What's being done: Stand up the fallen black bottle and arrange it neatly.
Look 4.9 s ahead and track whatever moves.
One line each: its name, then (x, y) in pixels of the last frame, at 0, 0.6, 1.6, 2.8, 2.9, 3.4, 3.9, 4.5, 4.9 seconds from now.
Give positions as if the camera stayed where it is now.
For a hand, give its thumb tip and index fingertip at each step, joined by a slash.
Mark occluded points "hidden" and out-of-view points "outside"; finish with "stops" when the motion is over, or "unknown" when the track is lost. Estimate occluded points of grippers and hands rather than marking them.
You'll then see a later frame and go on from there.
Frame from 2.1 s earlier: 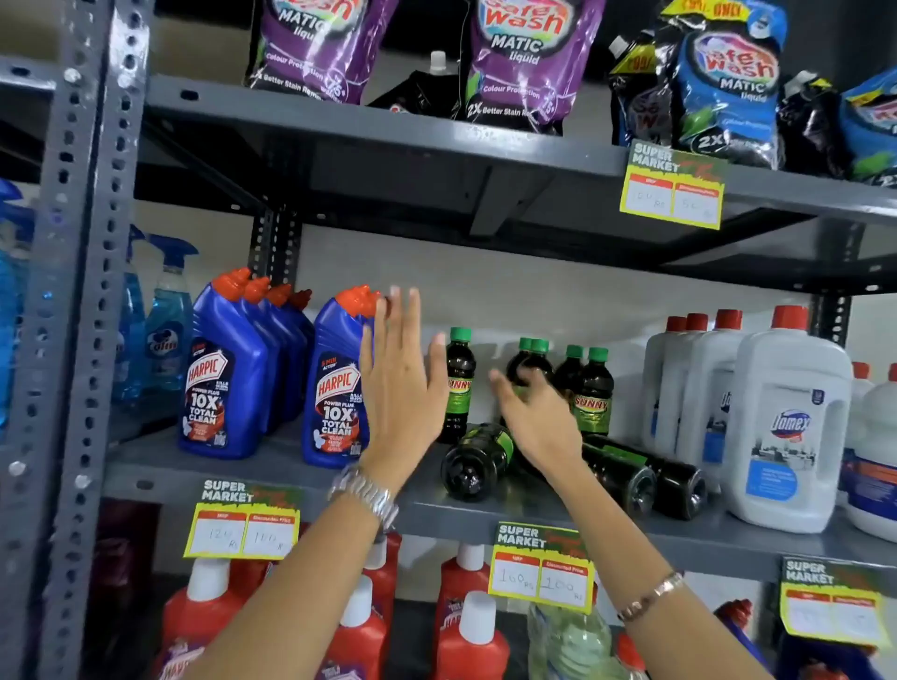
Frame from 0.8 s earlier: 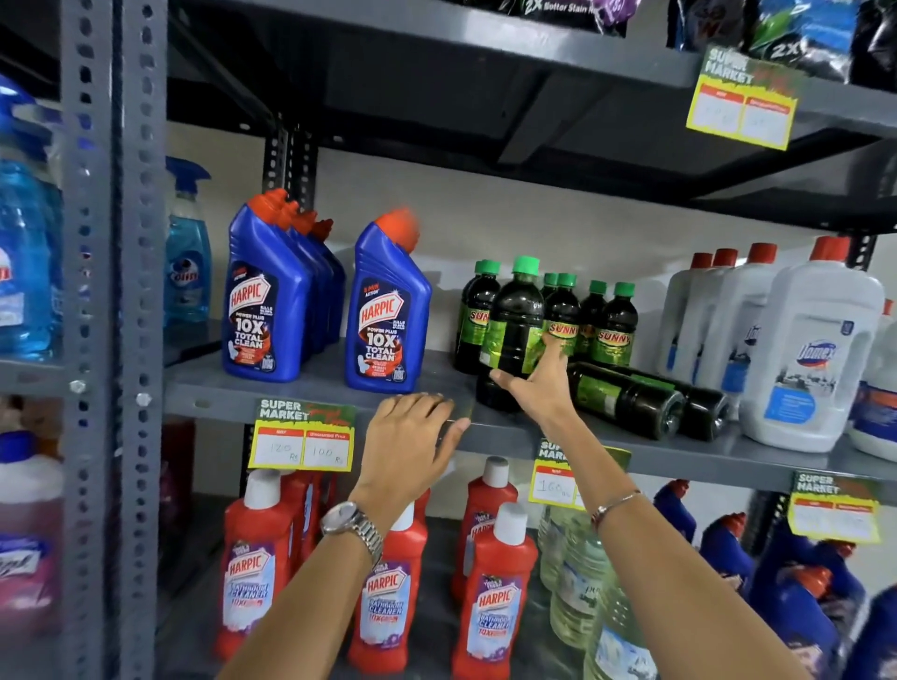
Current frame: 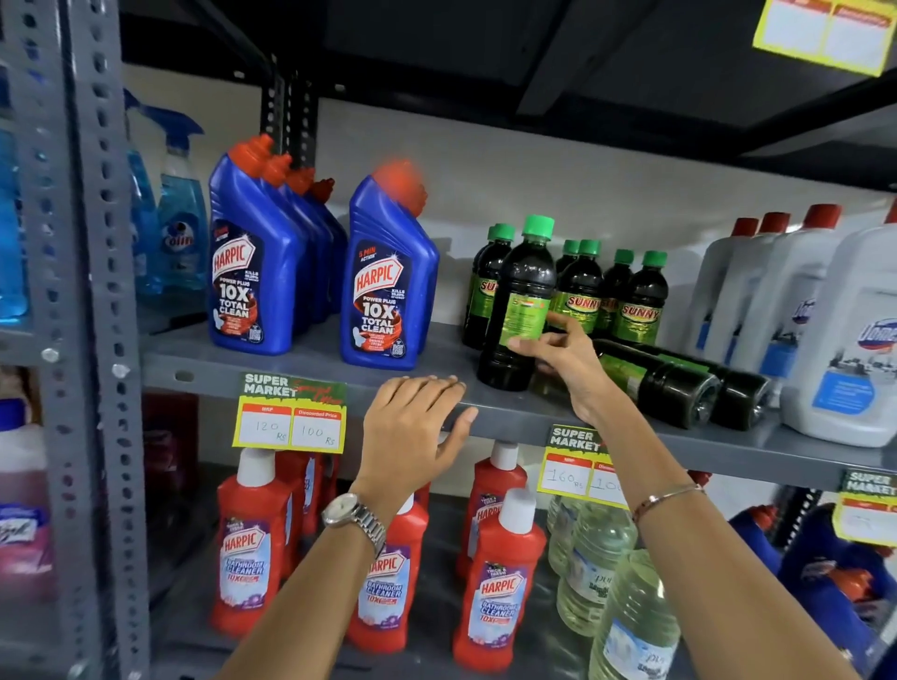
black Sunny bottle with green cap: (652, 384) (652, 384) (652, 384) (610, 376) (605, 376) (603, 321) (617, 323) stops
left hand: (468, 402)/(456, 385) (469, 403)/(457, 387) (469, 404)/(457, 388) (583, 417)/(565, 401) stops
right hand: (508, 345)/(538, 313) (502, 350)/(538, 313) (504, 354)/(526, 325) (612, 372)/(645, 337) (612, 370)/(645, 330) (618, 334)/(666, 312) (609, 336)/(667, 308) (623, 278)/(651, 271) (644, 270)/(657, 255)

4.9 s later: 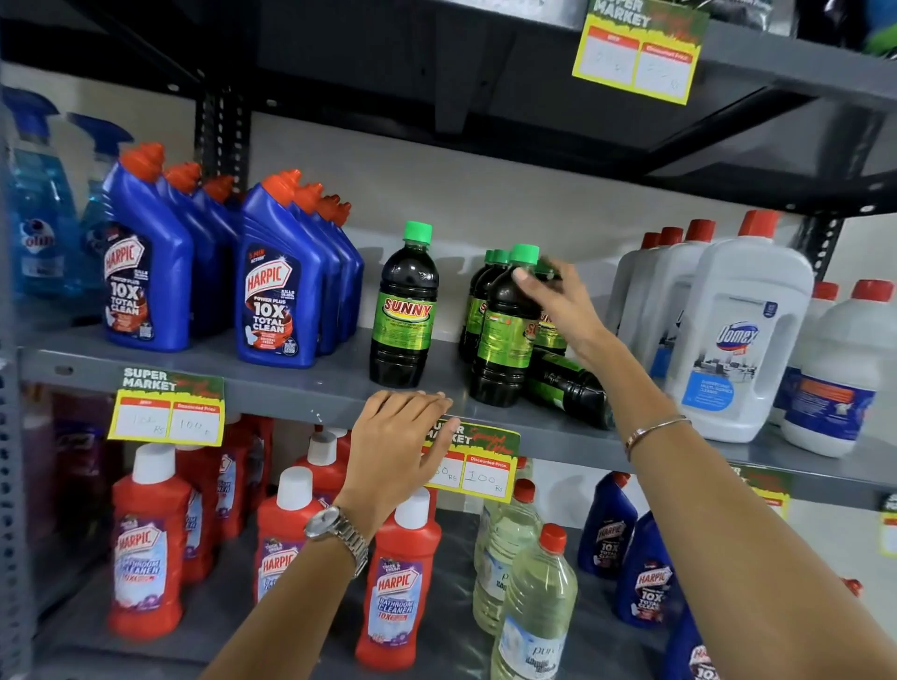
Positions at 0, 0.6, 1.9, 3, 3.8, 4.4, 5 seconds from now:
black Sunny bottle with green cap: (568, 387) (568, 387) (582, 393) (610, 345) stops
left hand: (452, 416)/(445, 401) (451, 417)/(444, 401) (519, 436)/(511, 411) stops
right hand: (517, 275)/(541, 263) (515, 298)/(524, 274) (553, 373)/(565, 370) (597, 334)/(629, 324) (610, 303)/(610, 294) (604, 306)/(618, 293) (609, 304)/(621, 291)

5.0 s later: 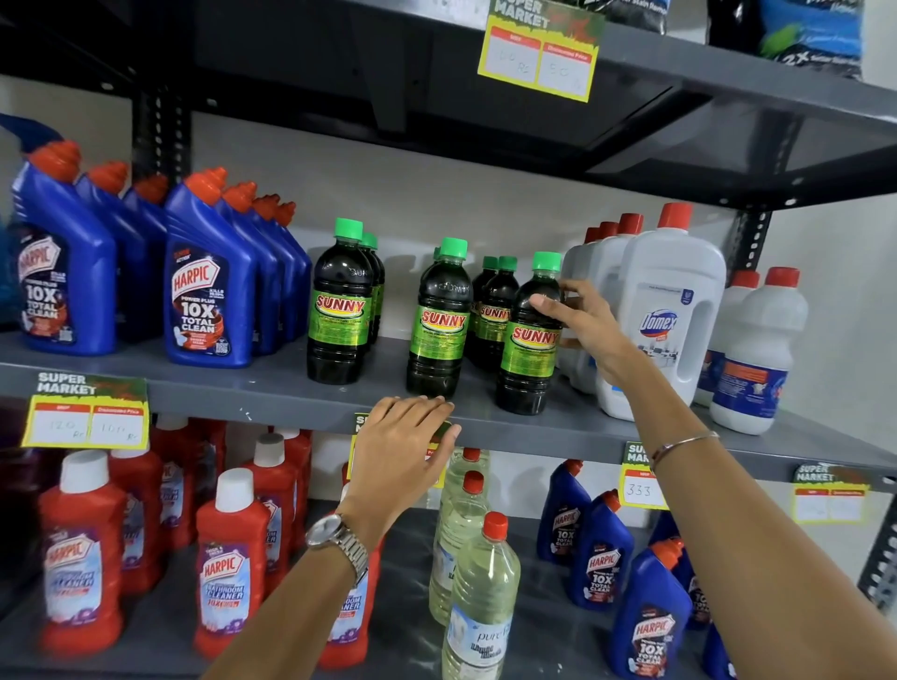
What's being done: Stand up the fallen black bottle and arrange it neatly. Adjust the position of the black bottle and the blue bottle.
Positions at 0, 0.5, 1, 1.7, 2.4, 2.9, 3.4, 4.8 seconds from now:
left hand: (454, 423)/(447, 407) (448, 383)/(424, 343) (444, 393)/(421, 344) (446, 390)/(425, 345) (447, 391)/(417, 337) (355, 356)/(287, 293) (343, 361)/(319, 316) (343, 361)/(298, 299)
right hand: (535, 295)/(550, 283) (510, 380)/(527, 343) (494, 394)/(521, 355) (497, 391)/(529, 353) (498, 392)/(531, 353) (413, 368)/(472, 340) (400, 364)/(446, 340) (409, 358)/(463, 343)

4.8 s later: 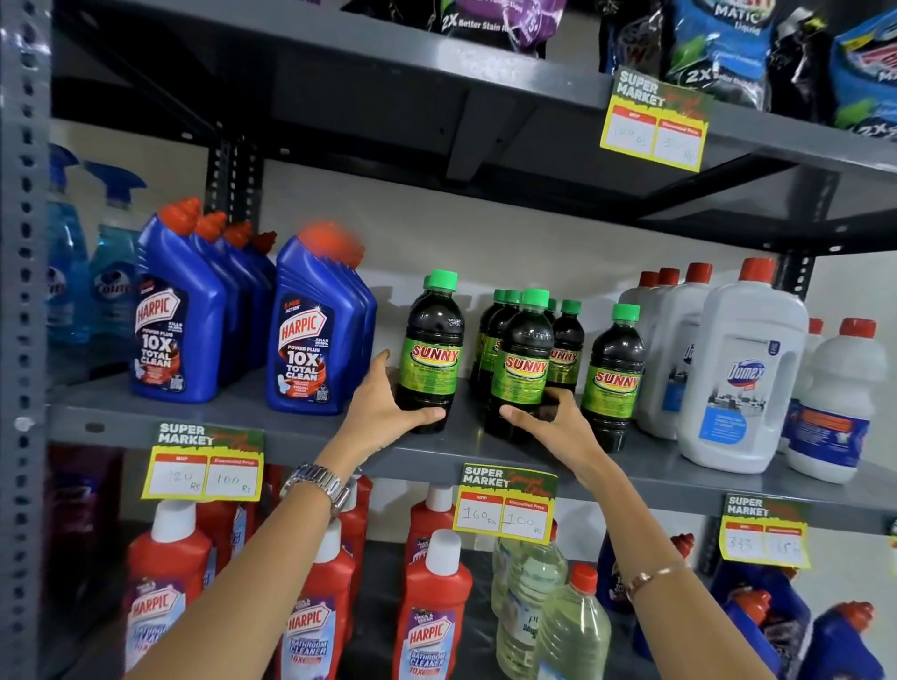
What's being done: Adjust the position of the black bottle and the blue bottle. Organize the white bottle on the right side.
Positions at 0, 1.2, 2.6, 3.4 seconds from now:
small white bottle with red cap: (838, 404) hidden (833, 400) (859, 395)
left hand: (442, 410)/(390, 346) (213, 384)/(133, 340) (739, 442)/(693, 373) (746, 437)/(703, 372)
right hand: (505, 406)/(545, 389) (310, 387)/(344, 362) (809, 451)/(858, 436) (840, 430)/(862, 428)

